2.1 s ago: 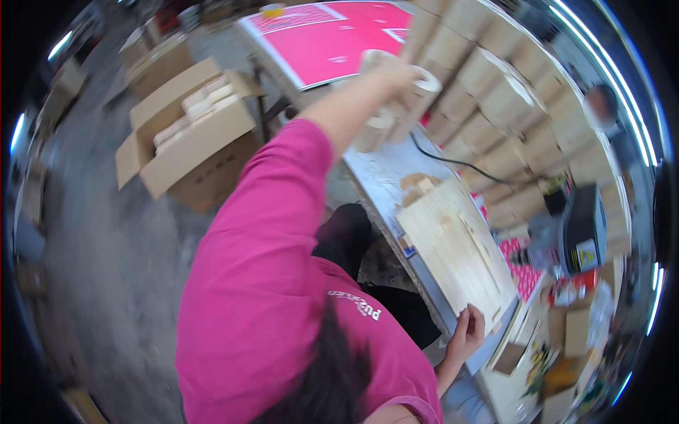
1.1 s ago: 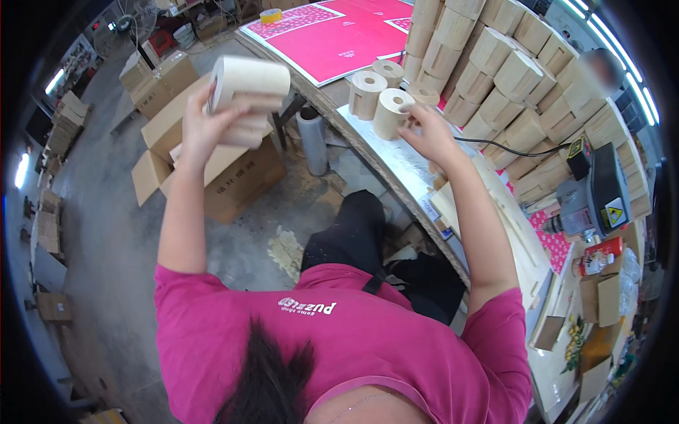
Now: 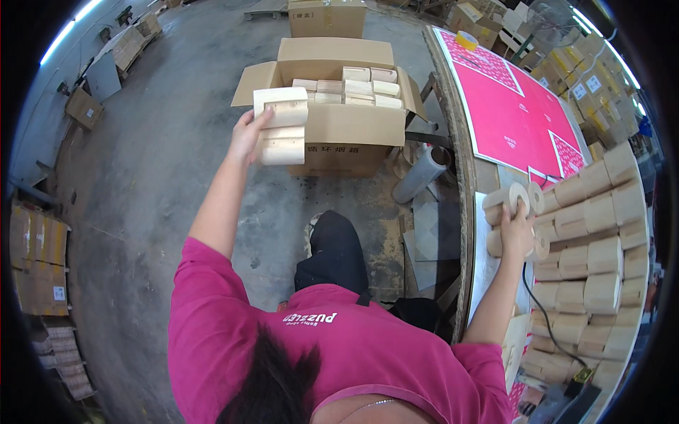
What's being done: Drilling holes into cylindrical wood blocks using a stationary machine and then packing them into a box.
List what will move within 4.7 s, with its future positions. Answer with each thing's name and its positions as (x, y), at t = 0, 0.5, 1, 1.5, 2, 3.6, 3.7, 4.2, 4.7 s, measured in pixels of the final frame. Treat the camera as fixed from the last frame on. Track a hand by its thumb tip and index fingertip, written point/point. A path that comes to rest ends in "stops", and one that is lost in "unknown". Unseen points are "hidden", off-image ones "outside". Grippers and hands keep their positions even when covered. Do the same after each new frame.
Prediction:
pair of cylindrical wood blocks: (281, 126) (315, 77) (329, 87) stops
pair of cylindrical wood blocks: (511, 202) (511, 207) (518, 224) (372, 79) (296, 73) (310, 70) stops
cylindrical wood block: (495, 243) (495, 243) (495, 243) (495, 243) (495, 243) (495, 243) (495, 243) (515, 218) (351, 98)
left hand: (269, 109)/(265, 110) (310, 68)/(306, 78) (325, 74)/(324, 89) (295, 66)/(305, 82) (295, 77)/(283, 80) (304, 107)/(319, 84) (305, 108)/(320, 85) (300, 107)/(312, 86) (313, 106)/(324, 90)
right hand: (505, 209)/(521, 199) (509, 244)/(527, 239) (515, 258)/(531, 250) (402, 101)/(401, 106) (308, 79)/(304, 88) (449, 146)/(453, 141) (506, 199)/(519, 192) (518, 232)/(534, 227) (363, 97)/(369, 96)

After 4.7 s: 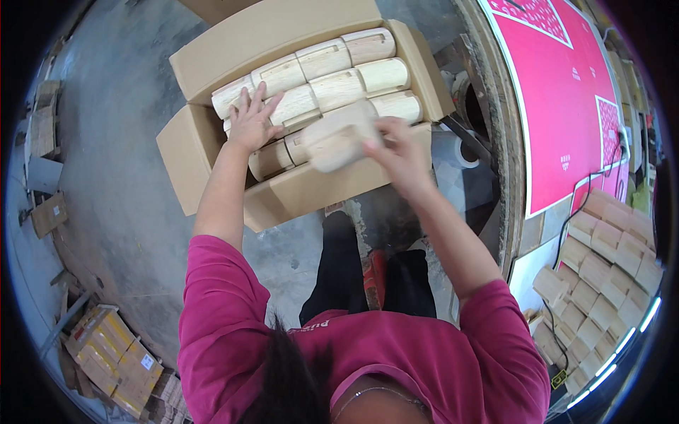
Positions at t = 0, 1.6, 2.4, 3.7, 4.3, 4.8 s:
cylindrical wood block: (339, 137) (306, 141) stops
cylindrical wood block: (551, 284) (540, 230) (260, 160) (270, 156) stops
cardboard box with yellow tape: (308, 111) (308, 111) (308, 111) (326, 101) (306, 108) (313, 127)
left hand: (276, 129)/(279, 95) (264, 134)/(259, 127) (255, 168)/(238, 160) (252, 163)/(230, 143) (205, 92)/(188, 85) (240, 162)/(225, 128)
right hand: (364, 147)/(370, 131) (552, 244)/(565, 228) (277, 164)/(278, 136) (432, 113)/(444, 103) (383, 121)/(382, 98) (405, 174)/(422, 134)

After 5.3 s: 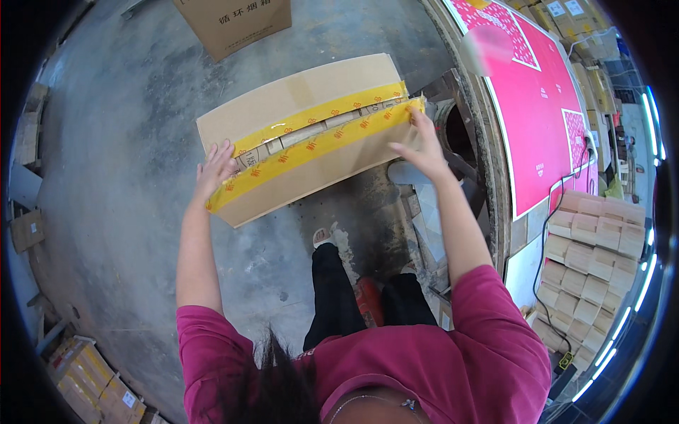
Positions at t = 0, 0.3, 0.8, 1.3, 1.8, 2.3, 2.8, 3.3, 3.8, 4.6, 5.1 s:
cardboard box with yellow tape: (313, 138) (338, 132) (479, 337) stops
cylindrical wood block: hidden hidden (588, 313) (588, 313) (588, 313) (588, 313) (588, 313) (588, 313) (590, 304) (590, 313) (531, 370)
wooden drilling jig: hidden hidden hidden hidden hidden (498, 392) (498, 392) (498, 392) (498, 392) (487, 397) (482, 367)
left hand: (233, 160)/(227, 144) (264, 134)/(244, 113) (296, 128)/(266, 114) (507, 283)/(516, 269) (509, 296)/(503, 296) (509, 284)/(502, 277) (494, 316)/(488, 308) (549, 314)/(549, 309) (585, 296)/(599, 274) (581, 307)/(594, 292) (520, 365)/(541, 351)
right hand: (397, 140)/(413, 110) (360, 138)/(378, 109) (430, 319)/(429, 307) (473, 337)/(468, 333) (487, 350)/(487, 347) outside outside outside (483, 418)/(490, 410) (475, 411)/(476, 411) (483, 392)/(488, 389)

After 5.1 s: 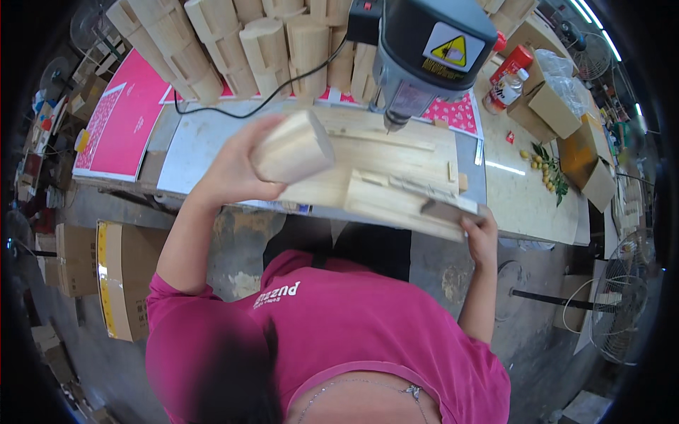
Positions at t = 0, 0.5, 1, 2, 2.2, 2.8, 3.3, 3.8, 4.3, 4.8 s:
cylindrical wood block: (293, 148) (318, 180) (356, 187) (369, 151) stops
wooden drilling jig: (414, 205) (404, 193) (399, 195) (402, 161) (402, 162) (398, 161) (407, 161) (402, 165) stops
drill press lever with red knob: (499, 41) (499, 41) (499, 41) (499, 41) (499, 41) (500, 46) (482, 145) (517, 65) (514, 60) (511, 56)
left hand: (280, 177)/(279, 114) (296, 198)/(312, 154) (339, 210)/(348, 160) (339, 177)/(335, 148) (339, 179)/(337, 152) (335, 178)/(331, 152) (340, 181)/(338, 155) stops
right hand: (464, 222)/(468, 207) (443, 200)/(447, 184) (433, 200)/(436, 182) (429, 171)/(438, 173) (452, 162)/(459, 149) (500, 63)/(496, 68) (491, 142)/(480, 132) (484, 56)/(494, 43) (405, 182)/(440, 139) (425, 163)/(462, 122)

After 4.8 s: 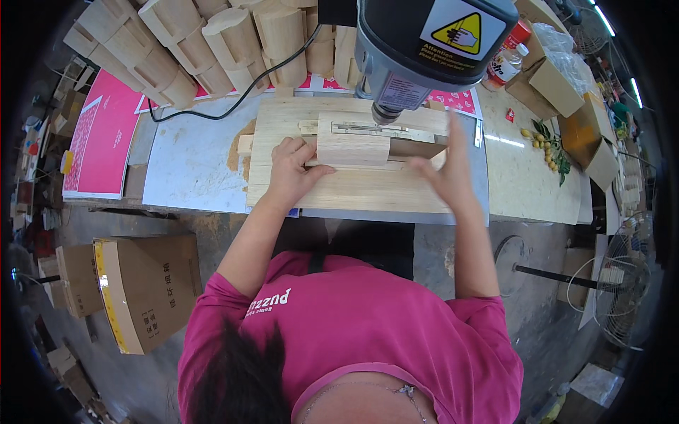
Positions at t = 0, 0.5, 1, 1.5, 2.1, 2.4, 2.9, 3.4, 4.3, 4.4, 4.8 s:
cylindrical wood block: (353, 140) (352, 140) (355, 141) (357, 141) (381, 143) (380, 145) (378, 141) (380, 142) (326, 206) (290, 202) (290, 212)
wooden drilling jig: (393, 148) (392, 147) (393, 149) (397, 149) (419, 151) (417, 153) (416, 150) (420, 151) (421, 219) (432, 222) (392, 219)
drill press lever with red knob: (519, 31) (516, 26) (454, 147) (521, 64) (517, 110) (469, 158) (518, 102) (507, 19) hidden hidden hidden
left hand: (329, 174)/(322, 147) (328, 173)/(321, 146) (329, 174)/(322, 147) (335, 173)/(328, 148) (354, 173)/(347, 149) (353, 173)/(347, 153) (352, 172)/(347, 143) (362, 171)/(355, 145) (298, 230)/(289, 209) (275, 221)/(264, 209) (250, 188)/(260, 206)
right hand: (421, 151)/(461, 105) (503, 30)/(505, 25) (445, 143)/(444, 124) (506, 62)/(502, 71) (505, 99)/(500, 107) (456, 150)/(452, 144) (494, 100)/(491, 96) (441, 135)/(444, 114) (473, 224)/(477, 207) (484, 230)/(488, 213) (441, 230)/(447, 208)

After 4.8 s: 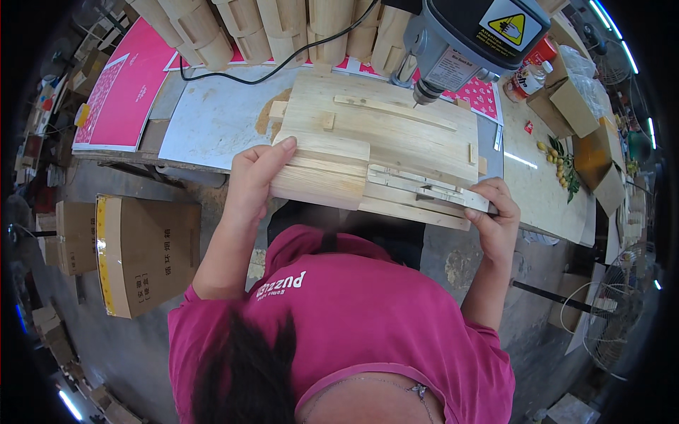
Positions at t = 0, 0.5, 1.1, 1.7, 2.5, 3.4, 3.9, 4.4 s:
cylindrical wood block: (321, 173) (376, 181) (393, 150) (412, 179) (410, 177) (387, 122) stops
wooden drilling jig: (417, 196) (419, 194) (429, 166) (440, 193) (439, 190) (422, 133) (422, 139) (418, 135)
left hand: (286, 142)/(291, 164) (345, 159)/(344, 177) (364, 179)/(361, 143) (361, 140)/(379, 128) (345, 153)/(342, 129) (351, 150)/(352, 119) stops
right hand: (462, 213)/(469, 192) (440, 201)/(444, 182) (445, 174)/(460, 158) (461, 201)/(472, 193) (460, 199)/(471, 189) (436, 142)/(469, 121) (422, 162)/(461, 146) (520, 108)/(530, 95)

